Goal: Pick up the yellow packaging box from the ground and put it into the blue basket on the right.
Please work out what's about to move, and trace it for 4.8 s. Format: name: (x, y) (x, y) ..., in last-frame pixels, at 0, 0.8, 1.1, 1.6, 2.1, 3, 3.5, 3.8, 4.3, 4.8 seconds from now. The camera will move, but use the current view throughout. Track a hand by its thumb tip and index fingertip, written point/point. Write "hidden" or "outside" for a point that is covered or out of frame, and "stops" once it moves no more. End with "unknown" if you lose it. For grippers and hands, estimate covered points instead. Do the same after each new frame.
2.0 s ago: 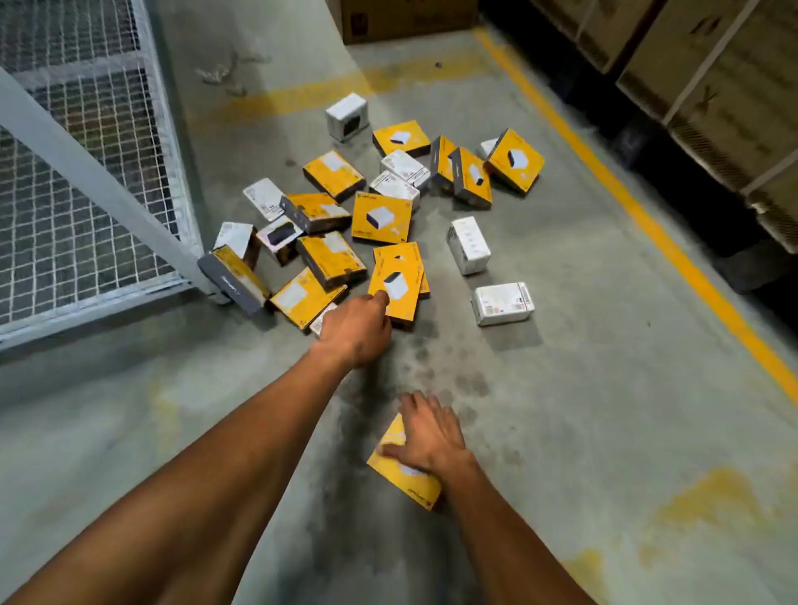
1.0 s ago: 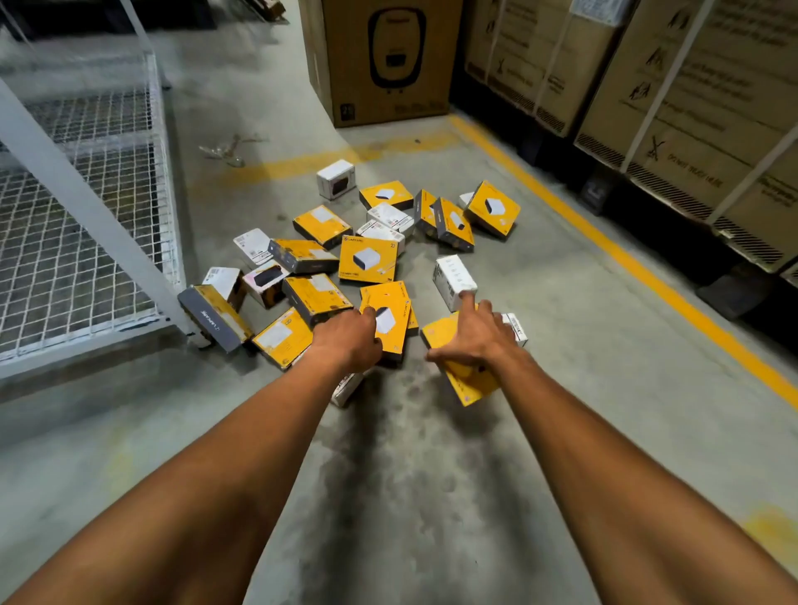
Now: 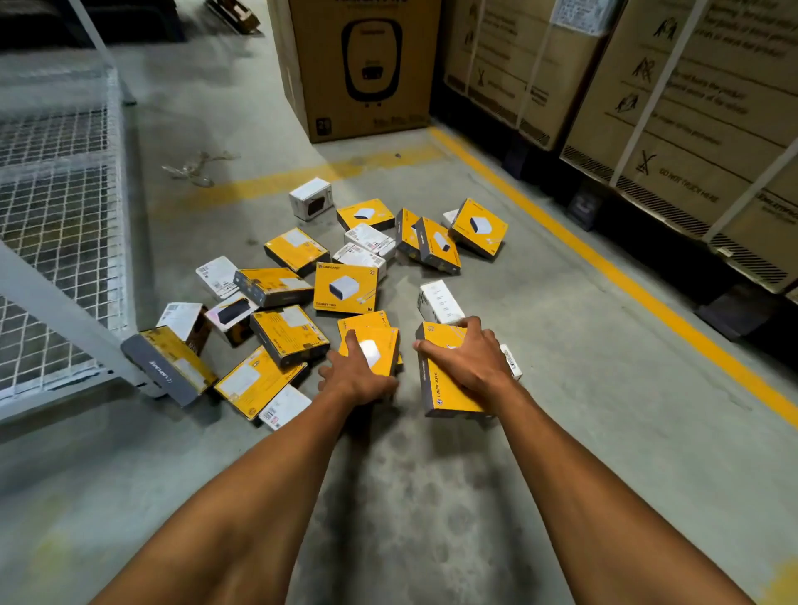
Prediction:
yellow packaging box: (372, 353) outside hidden hidden hidden hidden hidden hidden hidden hidden

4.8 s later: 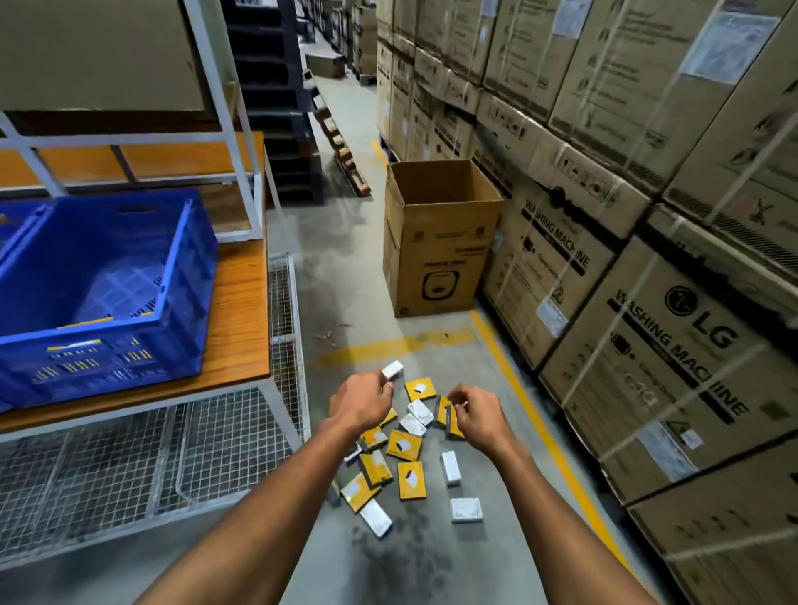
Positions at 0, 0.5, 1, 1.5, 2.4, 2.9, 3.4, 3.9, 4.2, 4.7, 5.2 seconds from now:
yellow packaging box: (411, 480) (411, 480) (411, 480) (411, 480) (411, 481) (405, 455) (414, 425) (426, 369) (420, 324) (310, 254) (141, 226)
yellow packaging box: (375, 468) (375, 468) (375, 468) (375, 468) (379, 471) (389, 460) (384, 428) (370, 379) (348, 334) (207, 279) (44, 270)
left hand: (391, 380)/(383, 392) (393, 399)/(388, 408) (385, 451)/(379, 451) (376, 468)/(367, 461) (375, 474)/(359, 470) (386, 457)/(384, 461) (376, 426)/(377, 428) (358, 373)/(362, 377) (333, 323)/(335, 331) (193, 264)/(182, 258) (25, 239)/(6, 238)
right hand: (464, 408)/(452, 404) (456, 423)/(447, 418) (422, 465)/(418, 458) (409, 479)/(415, 468) (396, 500)/(414, 476) (402, 463)/(407, 470) (425, 424)/(418, 432) (451, 370)/(428, 372) (444, 317)/(428, 329) (298, 262)/(337, 239) (91, 235)/(159, 207)

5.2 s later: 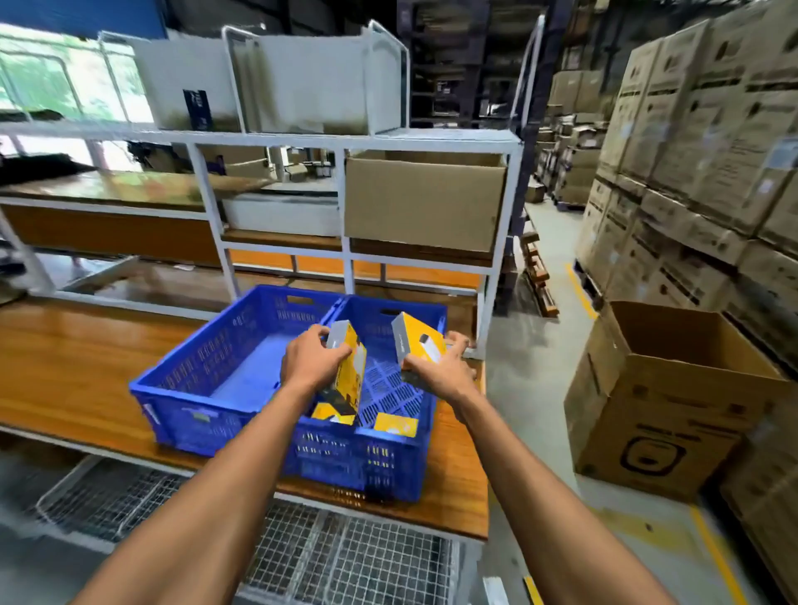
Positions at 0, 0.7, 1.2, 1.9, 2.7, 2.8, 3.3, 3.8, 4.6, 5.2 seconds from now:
yellow packaging box: (419, 346) (370, 413) (373, 412) (385, 422) (383, 416) stops
yellow packaging box: (344, 367) (328, 409) (329, 418) (327, 407) stops
left hand: (350, 345)/(336, 339) (330, 381)/(333, 355) (338, 391)/(344, 385) (381, 424)/(379, 408) (469, 373)/(466, 380) (488, 394)/(483, 400) (596, 526)/(585, 528) (611, 541)/(603, 544) outside outside
right hand: (401, 359)/(446, 338) (369, 391)/(389, 390) (381, 385)/(384, 380) (387, 384)/(383, 383) (482, 390)/(479, 386) (506, 403)/(503, 399) (654, 536)/(639, 525) (675, 566)/(662, 555) outside outside

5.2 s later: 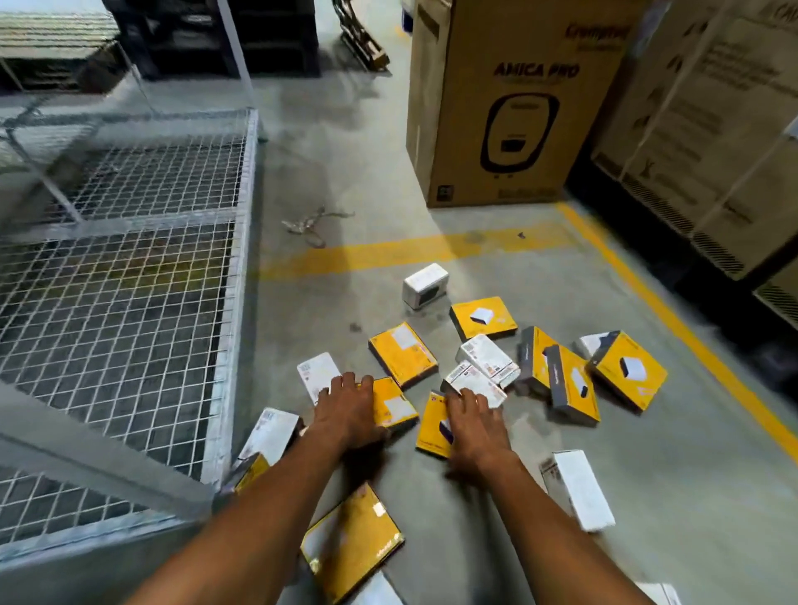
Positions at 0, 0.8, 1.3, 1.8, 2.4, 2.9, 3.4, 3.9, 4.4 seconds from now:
yellow packaging box: (439, 427) (433, 412) (443, 325) hidden hidden hidden hidden hidden hidden
yellow packaging box: (388, 405) (389, 356) (381, 284) hidden hidden hidden hidden hidden hidden
left hand: (391, 433)/(367, 382) (387, 362)/(361, 366) (378, 269)/(383, 298) unknown
right hand: (444, 431)/(452, 390) (433, 404)/(455, 390) (469, 332)/(446, 325) unknown

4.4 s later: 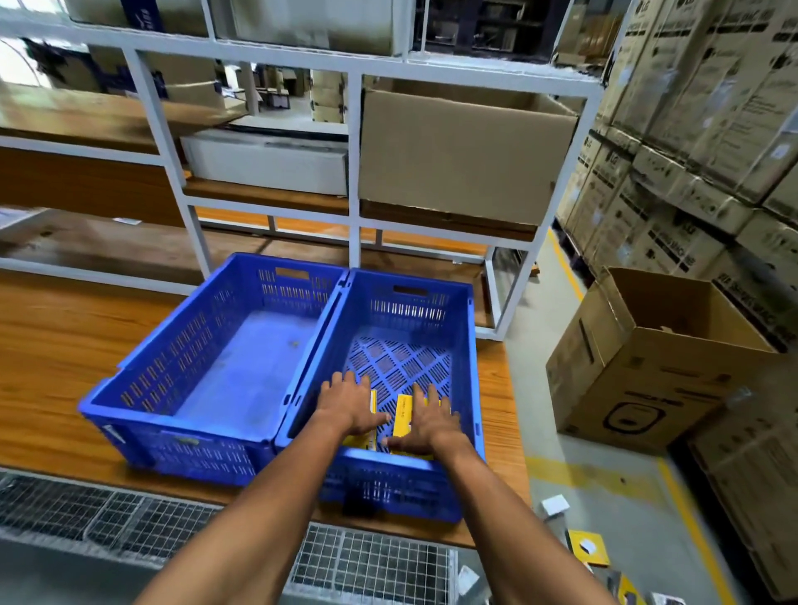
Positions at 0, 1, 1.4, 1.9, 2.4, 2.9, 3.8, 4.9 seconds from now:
yellow packaging box: (411, 422) (425, 441) (439, 442) stops
yellow packaging box: (363, 422) (352, 438) (345, 422) stops
left hand: (388, 414)/(362, 377) (391, 407)/(374, 382) (450, 375)/(441, 373) (634, 483)/(619, 481) outside outside outside outside/(500, 595)
right hand: (384, 443)/(418, 384) (401, 426)/(420, 395) (469, 381)/(472, 368) (664, 499)/(662, 486) outside outside outside outside

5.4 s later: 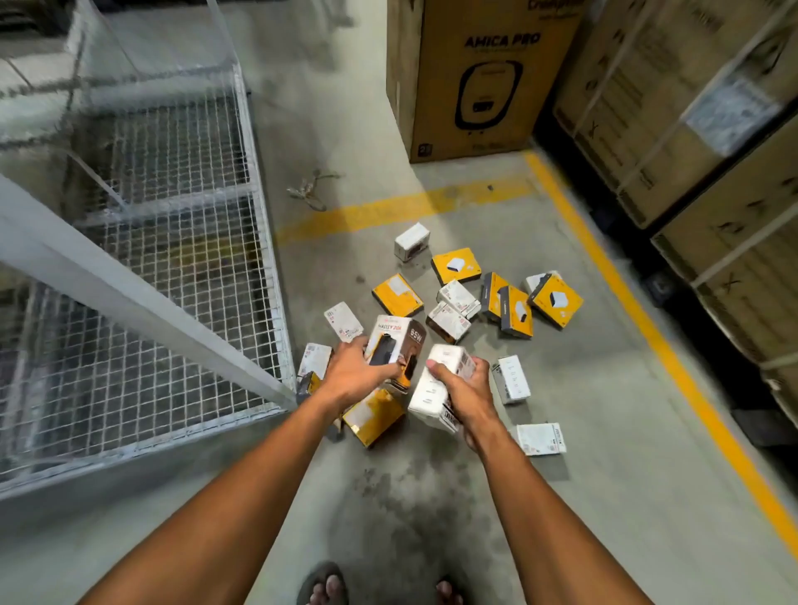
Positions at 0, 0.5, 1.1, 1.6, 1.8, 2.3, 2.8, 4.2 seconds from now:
white box with black product picture: (394, 351) outside hidden hidden hidden hidden hidden hidden
white box with black product picture: (440, 388) (527, 81) hidden hidden hidden hidden hidden hidden
left hand: (399, 371)/(383, 349) (423, 101)/(358, 79) unknown
right hand: (426, 364)/(458, 357) (481, 2)/(554, 63) unknown

